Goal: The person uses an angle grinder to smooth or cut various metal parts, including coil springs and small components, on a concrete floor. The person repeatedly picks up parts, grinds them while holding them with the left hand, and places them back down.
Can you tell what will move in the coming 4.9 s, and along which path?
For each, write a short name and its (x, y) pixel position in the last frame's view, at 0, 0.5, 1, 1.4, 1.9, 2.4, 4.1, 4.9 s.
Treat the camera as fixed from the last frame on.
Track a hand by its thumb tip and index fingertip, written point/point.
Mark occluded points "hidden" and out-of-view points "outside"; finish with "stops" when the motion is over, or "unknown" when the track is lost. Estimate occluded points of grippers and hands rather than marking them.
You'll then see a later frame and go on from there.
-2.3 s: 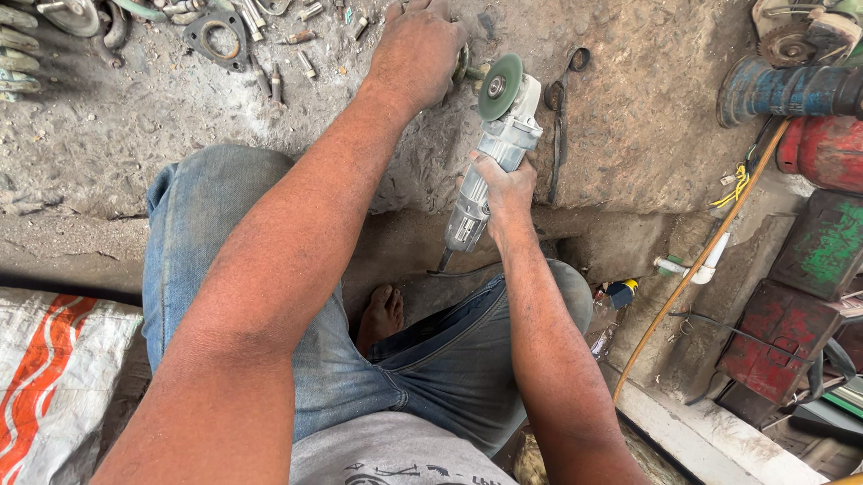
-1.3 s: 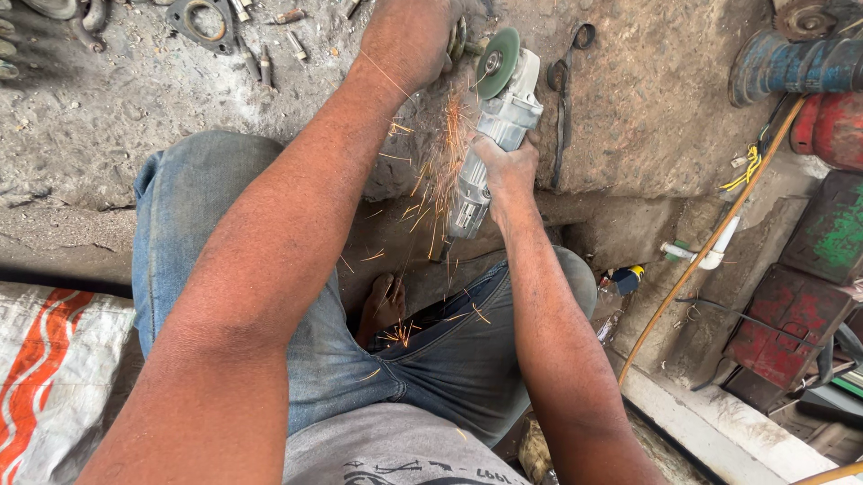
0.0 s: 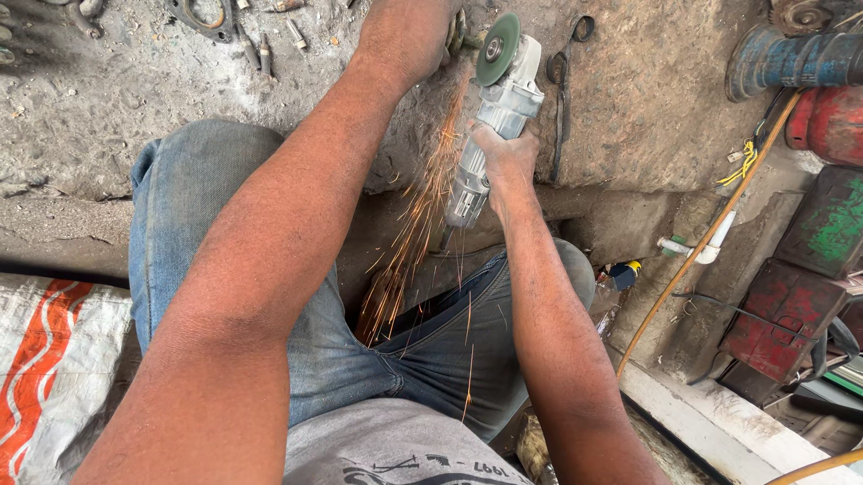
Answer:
left hand: (443, 33)/(446, 15) (443, 44)/(440, 18) (435, 33)/(456, 4) (433, 33)/(442, 8) (432, 24)/(442, 4) (434, 17)/(441, 4) (438, 42)/(436, 19) (436, 48)/(436, 17)

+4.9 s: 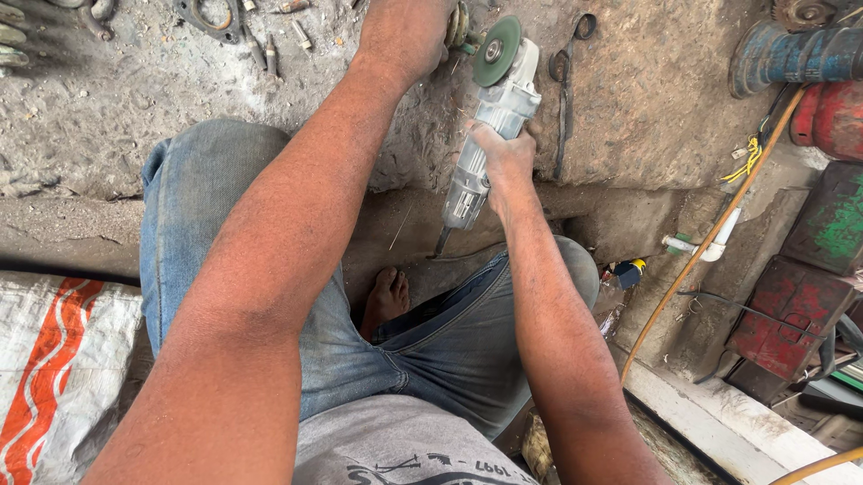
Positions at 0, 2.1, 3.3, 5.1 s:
grey angle grinder with green disc: (495, 123) (588, 123) (673, 155) (550, 19)
tan metal coil: (456, 26) hidden outside outside
left hand: (439, 48)/(438, 17) (440, 10)/(439, 8) (503, 101)/(502, 82) unknown
right hand: (471, 129)/(479, 122) (573, 114)/(576, 105) (669, 146)/(678, 133) outside

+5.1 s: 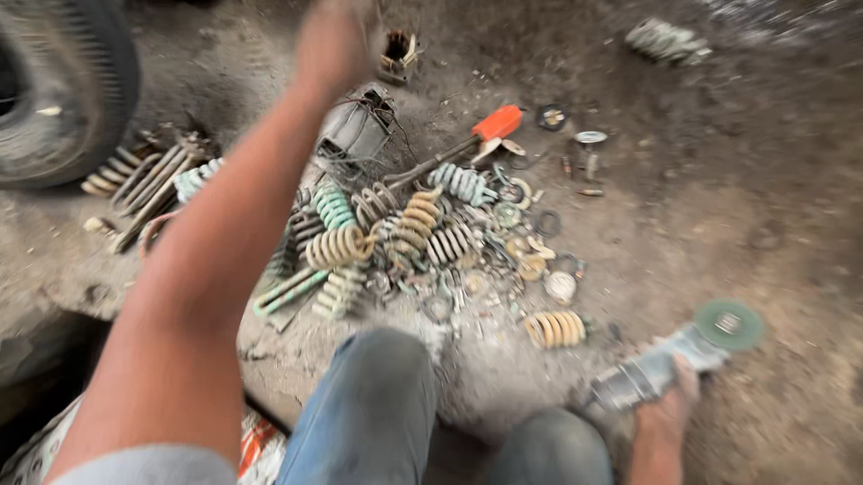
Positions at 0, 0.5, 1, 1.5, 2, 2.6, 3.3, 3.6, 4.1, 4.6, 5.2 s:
grey angle grinder with green disc: (670, 364) (689, 382) (712, 403) (739, 428) outside outside outside outside (605, 472) (603, 469) (598, 462)
green corroded metal coil: hidden hidden outside (529, 322) (539, 355) (562, 308) (589, 363) (577, 379) stops
right hand: (680, 355)/(664, 337) (635, 365)/(624, 359) (641, 320)/(631, 314) (729, 432)/(723, 403) outside outside outside outside/(621, 476) (584, 467)/(589, 459) (581, 467)/(587, 456) (575, 465)/(582, 456)

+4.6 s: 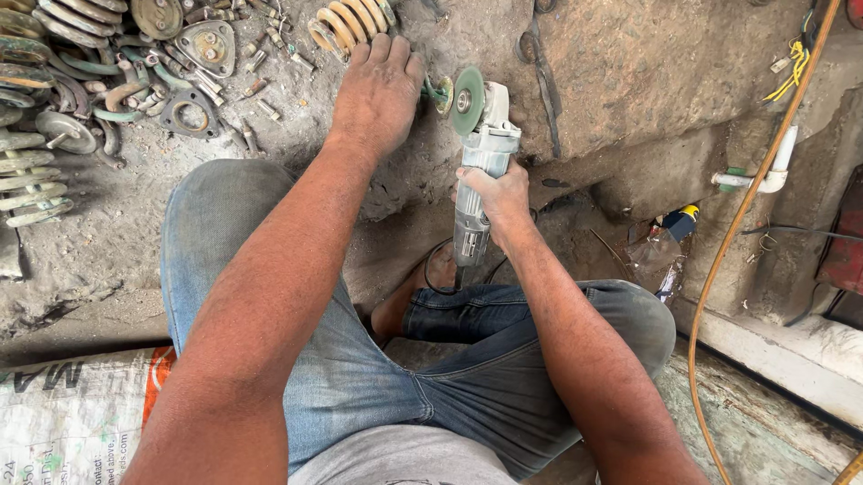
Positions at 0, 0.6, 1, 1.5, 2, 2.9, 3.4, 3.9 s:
left hand: (401, 85)/(406, 64) (409, 81)/(420, 51) (408, 82)/(413, 57) (398, 85)/(408, 57) (394, 89)/(404, 61) (406, 110)/(406, 60) stops

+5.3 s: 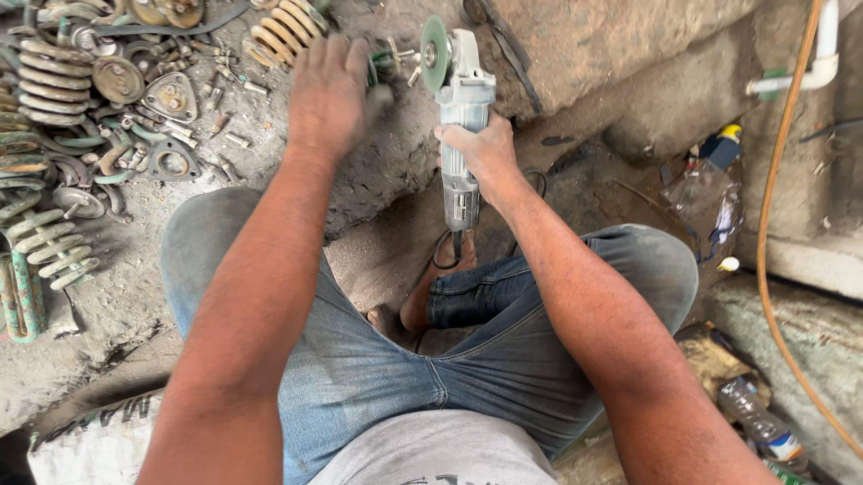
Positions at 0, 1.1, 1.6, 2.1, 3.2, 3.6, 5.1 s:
grey angle grinder with green disc: (461, 121) (454, 118) stops
left hand: (376, 86)/(360, 52) (376, 94)/(366, 51) (359, 79)/(366, 41) (360, 78)/(368, 42) (367, 81)/(369, 49) (376, 90)/(371, 51) (364, 75)/(370, 45)
right hand: (439, 128)/(444, 122) (434, 133)/(442, 119) (436, 128)/(442, 117) (435, 123)/(442, 110) (433, 122)/(437, 109) (428, 119)/(433, 109) (435, 131)/(440, 117)

